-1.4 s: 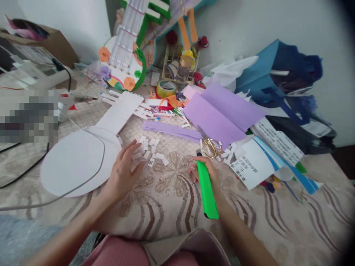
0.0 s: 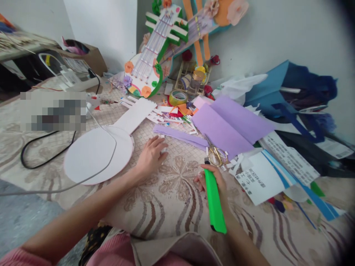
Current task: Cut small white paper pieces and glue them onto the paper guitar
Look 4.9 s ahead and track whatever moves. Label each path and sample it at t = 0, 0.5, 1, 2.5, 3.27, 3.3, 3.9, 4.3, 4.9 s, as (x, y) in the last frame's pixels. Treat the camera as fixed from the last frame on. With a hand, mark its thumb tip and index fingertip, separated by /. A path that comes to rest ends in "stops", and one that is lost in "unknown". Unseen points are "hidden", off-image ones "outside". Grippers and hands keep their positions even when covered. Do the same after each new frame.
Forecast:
green utility knife: (214, 197) (224, 200) (235, 203) (322, 229) (347, 235) outside (333, 237) (210, 182) (202, 180)
left hand: (166, 152)/(169, 147) (182, 166)/(184, 152) (188, 161)/(182, 144) (187, 218)/(185, 185) (254, 259)/(253, 214) (265, 259)/(266, 217) (239, 210)/(256, 199) (210, 174)/(206, 187) (201, 178)/(192, 181)
right hand: (202, 175)/(202, 168) (210, 175)/(212, 167) (220, 173)/(224, 167) (291, 184)/(301, 176) (309, 185)/(313, 177) (314, 185)/(317, 176) (304, 191)/(312, 184) (209, 169)/(206, 158) (197, 170)/(193, 156)

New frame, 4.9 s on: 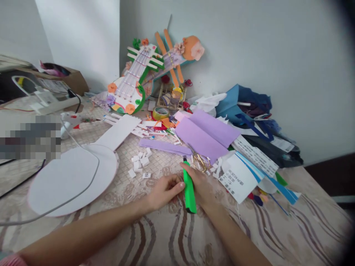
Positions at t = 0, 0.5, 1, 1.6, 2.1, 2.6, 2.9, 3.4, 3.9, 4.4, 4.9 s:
green utility knife: (189, 188) (186, 188) (180, 185) (172, 178) (168, 174) (169, 177) (168, 175) (168, 174) (174, 178) (181, 188) (182, 193)
short white paper strip: hidden hidden hidden hidden hidden hidden (171, 117) (172, 109) (169, 118) (164, 180) (168, 180)
left hand: (187, 184)/(180, 190) (185, 187)/(178, 198) (182, 184)/(180, 186) (182, 182)/(173, 180) (175, 176)/(169, 177) (177, 179)/(172, 178) (175, 175)/(170, 176) (176, 175)/(170, 177) (182, 188)/(174, 186) (188, 204)/(179, 198) (189, 209)/(182, 200)
right hand: (184, 178)/(179, 165) (180, 179)/(176, 171) (176, 180)/(179, 164) (193, 174)/(190, 167) (154, 121)/(151, 120) (154, 122)/(151, 117) (170, 118)/(170, 118) (172, 110)/(171, 108) (167, 117)/(166, 116) (163, 173)/(164, 175) (187, 174)/(184, 183)

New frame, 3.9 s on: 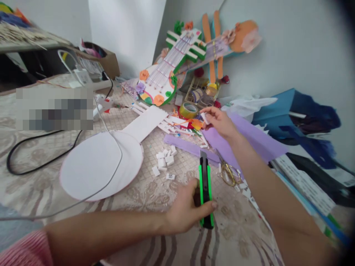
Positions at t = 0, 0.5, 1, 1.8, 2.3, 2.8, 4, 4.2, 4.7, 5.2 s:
green utility knife: (206, 190) (214, 206) (215, 212) (205, 194) (209, 198) (207, 199) (205, 187) (208, 189) (206, 186) (213, 161)
bunch of small white paper pieces: (165, 161) (165, 161) (165, 161) (165, 161) (165, 161) (169, 166) (173, 170) stops
short white paper strip: (204, 118) (189, 187) (193, 188) hidden hidden hidden hidden hidden hidden hidden
left hand: (218, 207)/(204, 199) (225, 228)/(210, 215) (226, 235)/(213, 219) (216, 199)/(206, 193) (162, 182)/(165, 167) (169, 188)/(174, 159) (214, 217)/(203, 216) (209, 219)/(199, 226) (206, 225)/(200, 223) (202, 228)/(196, 213)
right hand: (202, 116)/(200, 115) (190, 180)/(190, 181) (219, 188)/(212, 196) (204, 190)/(194, 178) (198, 193)/(194, 188) (197, 196)/(193, 189) (201, 182)/(189, 181) (204, 182)/(196, 182) (198, 191)/(198, 175) (213, 171)/(212, 157)

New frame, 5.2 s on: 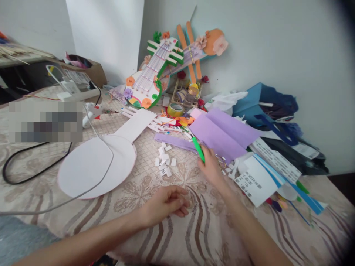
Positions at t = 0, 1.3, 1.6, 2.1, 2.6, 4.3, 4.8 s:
green utility knife: (199, 150) (178, 109) (182, 109) stops
light gray cable: (104, 178) (104, 178) (104, 178) (104, 178) (104, 178) (68, 187) (80, 162)
left hand: (190, 202)/(187, 195) (146, 189)/(154, 179) (126, 164)/(128, 148) (115, 145)/(113, 137) (118, 154)/(120, 141) (112, 142)/(116, 137) (88, 128)/(89, 120)
right hand: (201, 160)/(198, 147) (177, 115)/(175, 112) (166, 132)/(162, 131) (143, 146)/(140, 144) (141, 156)/(137, 154) unknown

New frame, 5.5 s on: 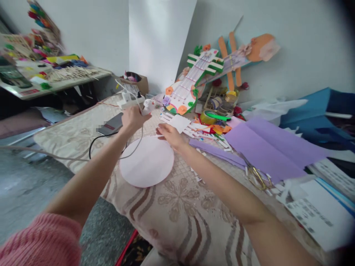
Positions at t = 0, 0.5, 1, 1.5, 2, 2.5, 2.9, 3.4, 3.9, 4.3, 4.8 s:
white hot glue gun: (149, 106) (169, 115) (229, 132) (250, 185) (245, 180) (251, 192) (267, 198) (278, 204) (267, 197) (262, 199) (245, 197)
plain white guitar cutout: (150, 155) (150, 155) (150, 155) (150, 155) (154, 157) (155, 159) stops
bunch of small white paper pieces: (199, 167) (199, 167) (199, 167) (199, 167) (199, 167) (205, 166) (211, 168) (223, 180) (223, 179) (227, 177) (227, 177)
light gray cable: (132, 153) (127, 151) (119, 160) (130, 168) stops
left hand: (149, 117)/(142, 117) (144, 122)/(143, 116) (130, 123)/(124, 119) (171, 150)/(170, 141) (151, 155)/(147, 145) (202, 177)/(198, 151) (213, 188)/(212, 158) (217, 175)/(211, 154) (205, 196)/(211, 167) (206, 171)/(207, 150) (179, 147)/(172, 128)
right hand: (157, 124)/(158, 126) (165, 112)/(168, 114) (221, 131)/(218, 133) (236, 186)/(238, 191) (236, 186)/(236, 188) (238, 195)/(237, 192) (250, 199)/(247, 197) (256, 202)/(252, 205) (247, 197)/(244, 202) (244, 198)/(241, 203) (231, 197)/(228, 199)

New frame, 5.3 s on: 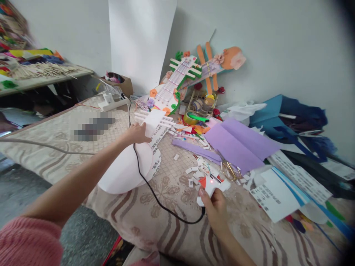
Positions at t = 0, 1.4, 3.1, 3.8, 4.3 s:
white hot glue gun: (211, 186) (215, 188) (200, 184) (241, 157) (247, 160)
plain white guitar cutout: (130, 160) (151, 173) hidden (91, 160) (92, 159)
guitar cutout with printed text: (143, 158) (153, 173) (151, 170) stops
left hand: (151, 141)/(145, 127) (171, 152)/(163, 137) unknown
right hand: (201, 189)/(200, 191) (205, 191)/(203, 191) (190, 193)/(185, 192) (236, 164)/(227, 158) (245, 165)/(235, 159)

